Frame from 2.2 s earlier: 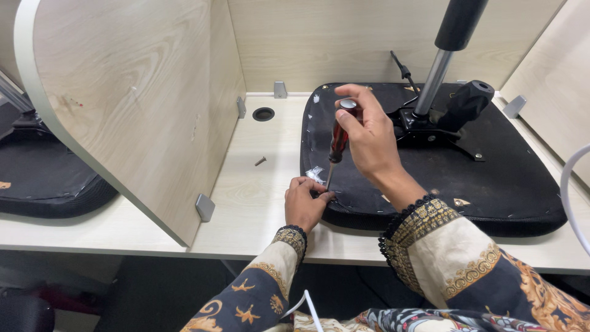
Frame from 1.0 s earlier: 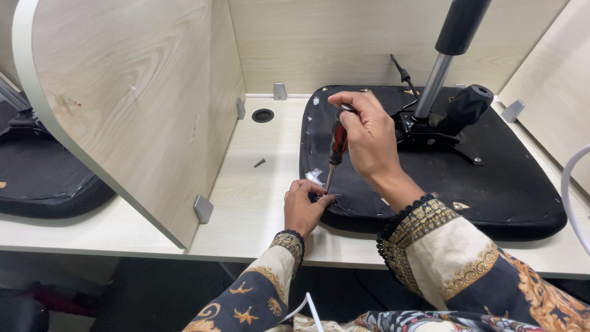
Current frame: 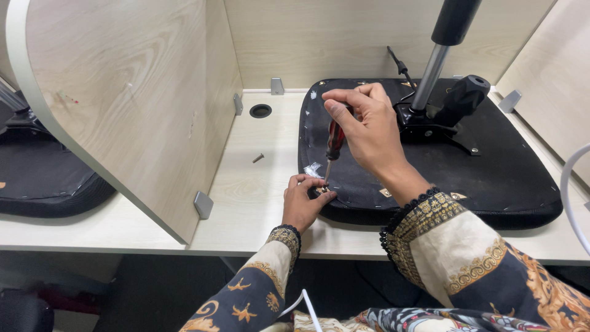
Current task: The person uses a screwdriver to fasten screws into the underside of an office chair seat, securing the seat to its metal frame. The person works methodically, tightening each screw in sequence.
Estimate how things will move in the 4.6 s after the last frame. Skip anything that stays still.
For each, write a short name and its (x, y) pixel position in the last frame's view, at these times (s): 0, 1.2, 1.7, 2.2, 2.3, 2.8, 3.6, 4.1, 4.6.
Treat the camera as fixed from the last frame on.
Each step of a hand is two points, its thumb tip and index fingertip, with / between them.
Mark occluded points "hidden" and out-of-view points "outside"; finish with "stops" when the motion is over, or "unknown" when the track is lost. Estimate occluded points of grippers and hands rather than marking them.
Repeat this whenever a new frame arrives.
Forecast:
red and black screwdriver: (334, 146) (332, 143) (342, 142) (358, 164) (358, 165) (338, 173) stops
right hand: (333, 107)/(330, 101) (334, 99)/(325, 96) (335, 125)/(348, 88) (366, 160)/(395, 158) (366, 163)/(393, 161) (346, 177)/(367, 171) stops

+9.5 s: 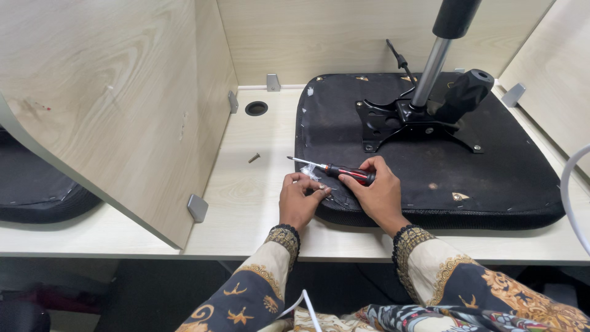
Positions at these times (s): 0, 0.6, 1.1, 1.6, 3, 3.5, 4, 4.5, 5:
red and black screwdriver: (333, 171) (333, 170) (333, 171) (332, 170) (332, 171) (331, 170) (319, 167) (302, 151) (303, 151)
dark metal screw: (322, 188) (322, 187) (321, 188) (321, 186) (322, 186) (319, 181) (285, 168) (251, 161) (255, 161)
left hand: (329, 191)/(321, 191) (332, 196)/(321, 187) (328, 188)/(324, 187) (329, 191)/(317, 194) (331, 191)/(321, 192) (327, 187)/(316, 190) (292, 168)/(292, 171) (258, 168)/(255, 166) (261, 168)/(258, 164)
right hand: (343, 176)/(363, 169) (342, 176)/(362, 169) (342, 176)/(362, 169) (343, 176)/(362, 169) (342, 175)/(361, 169) (341, 175)/(361, 169) (327, 169)/(345, 160) (307, 157)/(324, 160) (309, 155)/(323, 161)

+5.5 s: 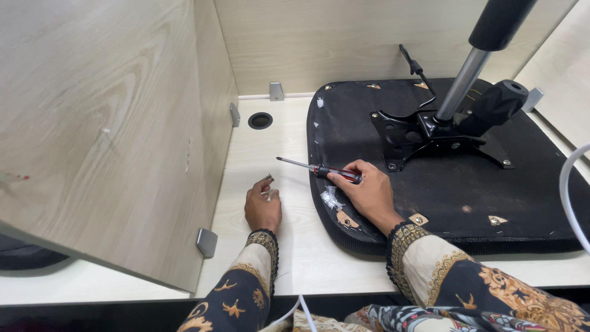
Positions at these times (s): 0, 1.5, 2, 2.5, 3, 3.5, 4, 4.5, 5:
red and black screwdriver: (322, 172) (483, 199) (485, 196) (475, 186) (461, 183) (471, 180) (465, 182) (462, 185) (470, 178)
dark metal screw: (267, 193) (294, 198) stops
left hand: (275, 193)/(269, 183) (430, 236)/(412, 212) (420, 218)/(415, 214) (422, 219)/(417, 211) (423, 219)/(414, 215) (423, 219)/(416, 214) (423, 219)/(413, 216) (422, 220)/(416, 217) (430, 213)/(431, 207)
right hand: (331, 176)/(344, 177) (504, 159)/(523, 177) (498, 154)/(518, 173) (464, 151)/(513, 146) (464, 156)/(496, 123) (486, 128)/(489, 133) (492, 121)/(466, 139) (481, 130)/(465, 143) (502, 133)/(469, 136)

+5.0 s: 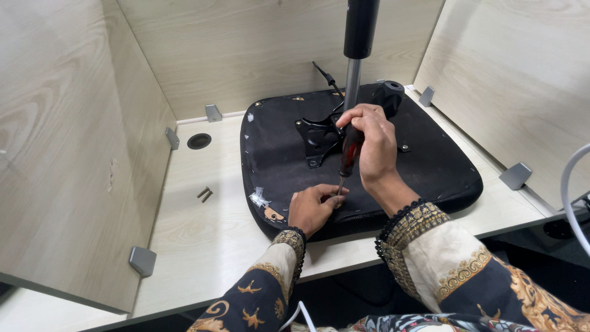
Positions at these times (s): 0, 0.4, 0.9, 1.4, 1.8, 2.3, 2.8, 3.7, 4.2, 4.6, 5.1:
left hand: (341, 197)/(344, 193) (345, 200)/(338, 199) (349, 190)/(343, 185) (349, 184)/(343, 178) (347, 183)/(345, 174) (338, 190)/(348, 182) (344, 191)/(348, 184) (344, 192)/(348, 182) (343, 188)/(347, 183) (348, 192)/(346, 188) (346, 189)/(342, 185)
right hand: (361, 119)/(342, 125) (341, 121)/(336, 127) (342, 122)/(342, 116) (331, 128)/(339, 110) (334, 131)/(346, 123) (340, 131)/(351, 116) (344, 135)/(349, 118) (334, 143)/(357, 128) (338, 149)/(354, 138) (331, 163)/(347, 157) (331, 173)/(344, 159)

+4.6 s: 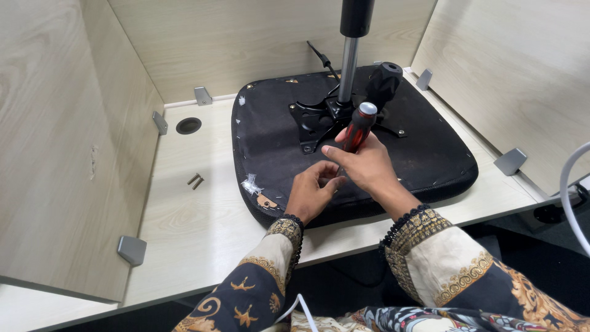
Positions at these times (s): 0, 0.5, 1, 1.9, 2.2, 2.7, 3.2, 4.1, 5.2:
red and black screwdriver: (351, 143) (347, 141) (341, 149) (341, 143) (349, 140) (352, 152) (347, 138) (368, 154) (368, 156)
left hand: (342, 179)/(340, 174) (340, 176)/(336, 171) (337, 181)/(334, 173) (336, 177)/(330, 175) (336, 181)/(339, 174) (333, 184)/(340, 176) (332, 183)/(333, 179) (339, 196)/(336, 184) (341, 188)/(335, 187)
right hand: (325, 149)/(341, 142) (325, 159)/(338, 145) (322, 167)/(331, 150) (328, 165)/(331, 159) (328, 164)/(336, 154) (327, 173)/(337, 162) (329, 169)/(334, 166) (365, 163)/(359, 176) (364, 166)/(359, 177)

